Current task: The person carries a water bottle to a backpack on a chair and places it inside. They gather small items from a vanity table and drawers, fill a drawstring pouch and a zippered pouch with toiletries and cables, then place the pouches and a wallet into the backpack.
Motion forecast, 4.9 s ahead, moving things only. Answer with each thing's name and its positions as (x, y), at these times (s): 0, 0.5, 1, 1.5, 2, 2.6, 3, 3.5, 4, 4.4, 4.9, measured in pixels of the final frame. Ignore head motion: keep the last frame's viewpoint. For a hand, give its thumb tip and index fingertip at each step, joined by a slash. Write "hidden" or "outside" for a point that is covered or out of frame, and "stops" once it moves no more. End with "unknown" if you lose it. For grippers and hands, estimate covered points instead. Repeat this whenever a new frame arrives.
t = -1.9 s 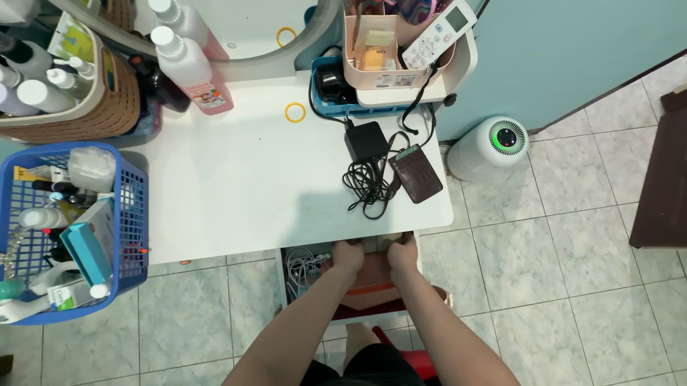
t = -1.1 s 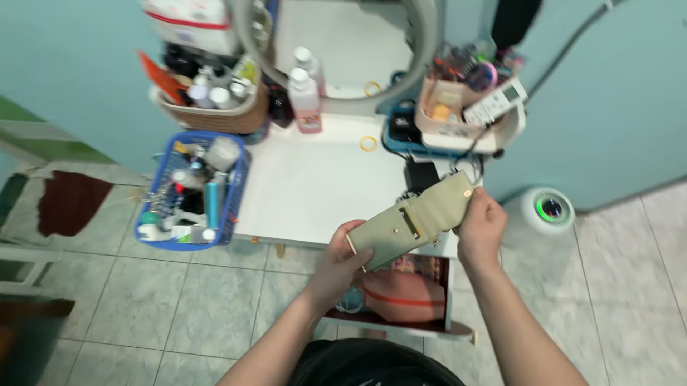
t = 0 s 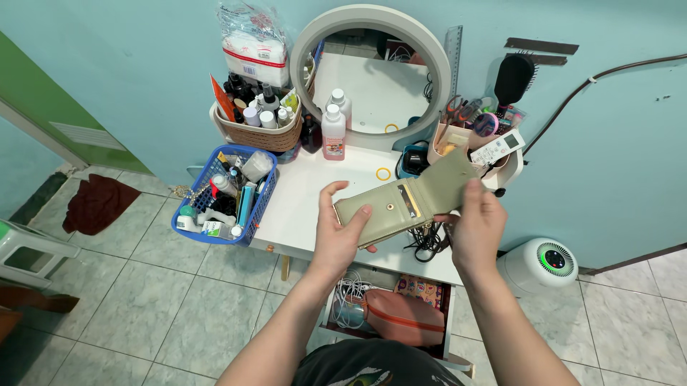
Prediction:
olive green wallet: (406, 202) (385, 211) (387, 209) (363, 200) (333, 208) outside outside outside outside outside outside
left hand: (365, 209)/(345, 185) (365, 199)/(364, 191) (366, 197)/(366, 191) (344, 188)/(347, 180) (324, 190)/(333, 180) outside outside outside outside outside outside
right hand: (474, 180)/(452, 184) (409, 203)/(396, 190) (409, 202)/(394, 192) (387, 198)/(374, 183) (346, 223)/(345, 200) outside outside outside outside outside outside

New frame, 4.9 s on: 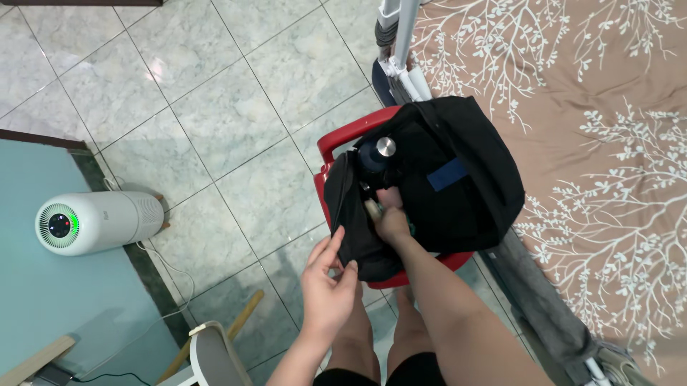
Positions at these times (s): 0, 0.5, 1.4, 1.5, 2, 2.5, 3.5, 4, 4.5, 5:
black backpack: (421, 184) (417, 186) (377, 317) (377, 317) (377, 317) hidden hidden hidden hidden hidden
left hand: (353, 265)/(341, 226) (372, 257)/(354, 219) outside outside outside outside outside outside outside outside
right hand: (366, 202)/(381, 212) (385, 204)/(390, 200) (278, 375)/(268, 363) outside outside outside outside outside outside outside

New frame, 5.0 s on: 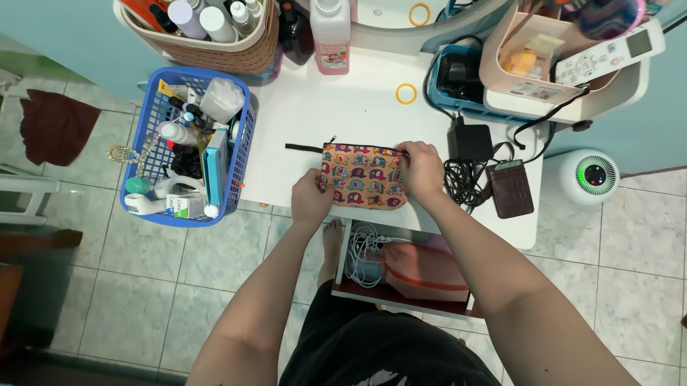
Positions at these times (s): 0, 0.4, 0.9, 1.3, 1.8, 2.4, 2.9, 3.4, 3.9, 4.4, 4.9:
white coiled cable: (364, 253) (364, 253) (364, 253) (361, 254) (410, 252) (511, 192) (527, 133) (451, 175) (449, 170) (396, 133) (367, 121)
left hand: (332, 186)/(324, 178) (332, 184)/(304, 156) (330, 245)/(307, 226) (324, 254)/(309, 240) (366, 218)/(388, 230) (459, 196)/(404, 139) (514, 152)/(522, 102) (406, 45)/(414, 70) (356, 77)/(379, 102) (389, 72)/(398, 88) (337, 116)/(335, 119)
right hand: (404, 158)/(399, 150) (396, 170)/(398, 149) (348, 260)/(359, 254) (366, 251)/(362, 249) (429, 245)/(398, 240) (508, 122)/(525, 163) (607, 9)/(579, 75) (477, 145)/(465, 140) (514, 125)/(447, 115) (373, 151)/(371, 130) (359, 143)/(360, 145)

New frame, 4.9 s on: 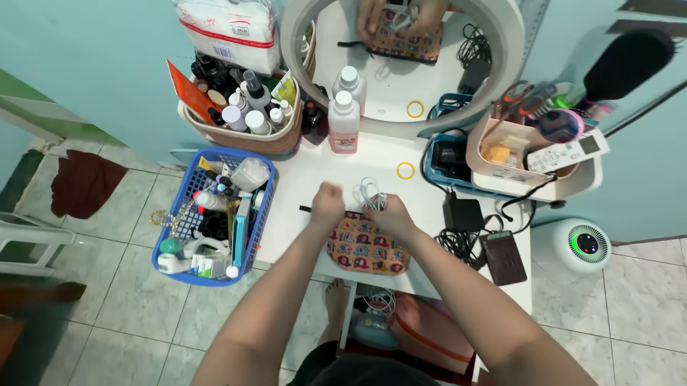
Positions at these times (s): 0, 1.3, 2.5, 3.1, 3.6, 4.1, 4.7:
orange patterned zippered pouch: (367, 244) (377, 253) (401, 238) (386, 228) (393, 238) (380, 235) (380, 227)
white coiled cable: (371, 194) (404, 203) (519, 238) (375, 217) hidden hidden (383, 230)
left hand: (345, 187)/(343, 189) (369, 231)/(369, 222) (378, 231)/(395, 209) (380, 248)/(402, 223) (393, 265)/(409, 237) (367, 237)/(374, 205) (358, 227)/(364, 199)
right hand: (364, 211)/(365, 213) (389, 210)/(391, 218) (479, 217)/(468, 224) (357, 231)/(355, 226) (357, 229)/(356, 204) (399, 249)/(381, 218) (435, 269)/(441, 218)

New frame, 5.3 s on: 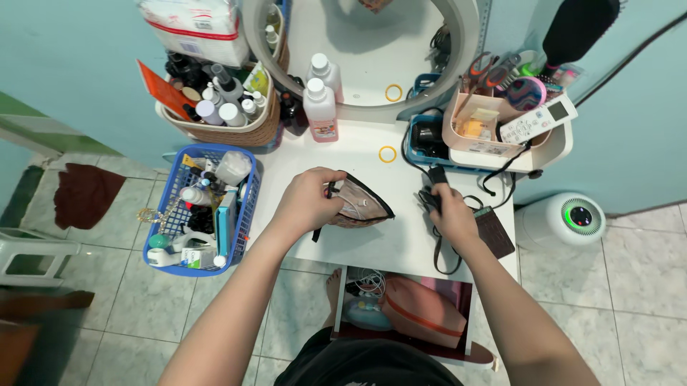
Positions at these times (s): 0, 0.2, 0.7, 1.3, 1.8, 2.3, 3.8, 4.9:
orange patterned zippered pouch: (357, 204) (359, 200) (377, 198) (388, 218) (348, 214) (378, 218) (298, 298) (360, 224)
black power adapter with cord: (434, 189) (451, 175) (482, 156) (453, 130) (377, 197) (389, 214) (293, 299) hidden
tangled thin white cable: (369, 283) (369, 283) (369, 283) (369, 283) (369, 283) hidden (393, 279) (384, 176)
left hand: (337, 201)/(344, 176) (343, 192)/(350, 168) (361, 182)/(373, 159) (395, 187)/(402, 172) (364, 168)/(373, 165) (374, 196)/(380, 182) (275, 297)/(289, 271) (376, 188)/(384, 161)
right hand: (436, 211)/(437, 192) (441, 188)/(460, 171) (469, 169)/(487, 139) (427, 151)/(478, 123) (369, 218)/(370, 184) (401, 243)/(388, 209) (419, 261)/(412, 263) (376, 193)/(379, 183)

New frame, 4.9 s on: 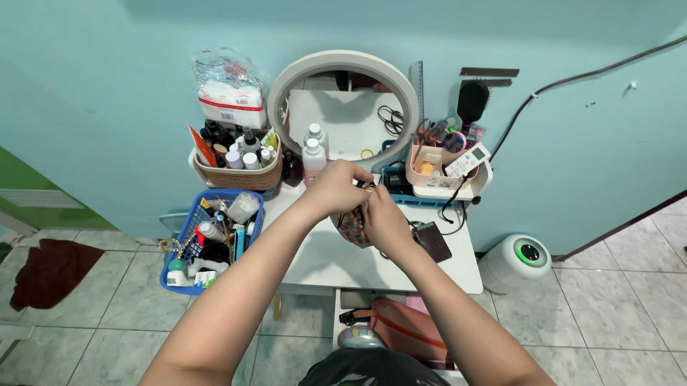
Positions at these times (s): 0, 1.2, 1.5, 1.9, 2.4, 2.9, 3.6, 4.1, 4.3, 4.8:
orange patterned zippered pouch: (354, 223) (349, 206) (339, 215) (356, 235) (361, 254) (365, 258) (354, 255) (349, 254) (370, 265) (370, 250)
tangled thin white cable: (368, 189) (355, 193) (345, 191) (351, 224) (358, 248) (350, 247) (340, 246) (336, 245) hidden hidden
left hand: (364, 193)/(368, 178) (338, 177)/(348, 161) (334, 184)/(346, 169) (325, 228)/(340, 218) (336, 242)/(335, 234) (369, 269)/(369, 259) (385, 266)/(383, 258) (375, 252)/(371, 250) (338, 245)/(334, 243) (355, 253)/(337, 230)
right hand: (363, 204)/(365, 197) (375, 227)/(384, 177) (365, 227)/(352, 203) (378, 242)/(368, 227) (383, 268)/(379, 253) (391, 265)/(394, 251) (390, 268)/(402, 254) (385, 267)/(392, 260) (396, 270)/(405, 260) (405, 279)/(412, 263)

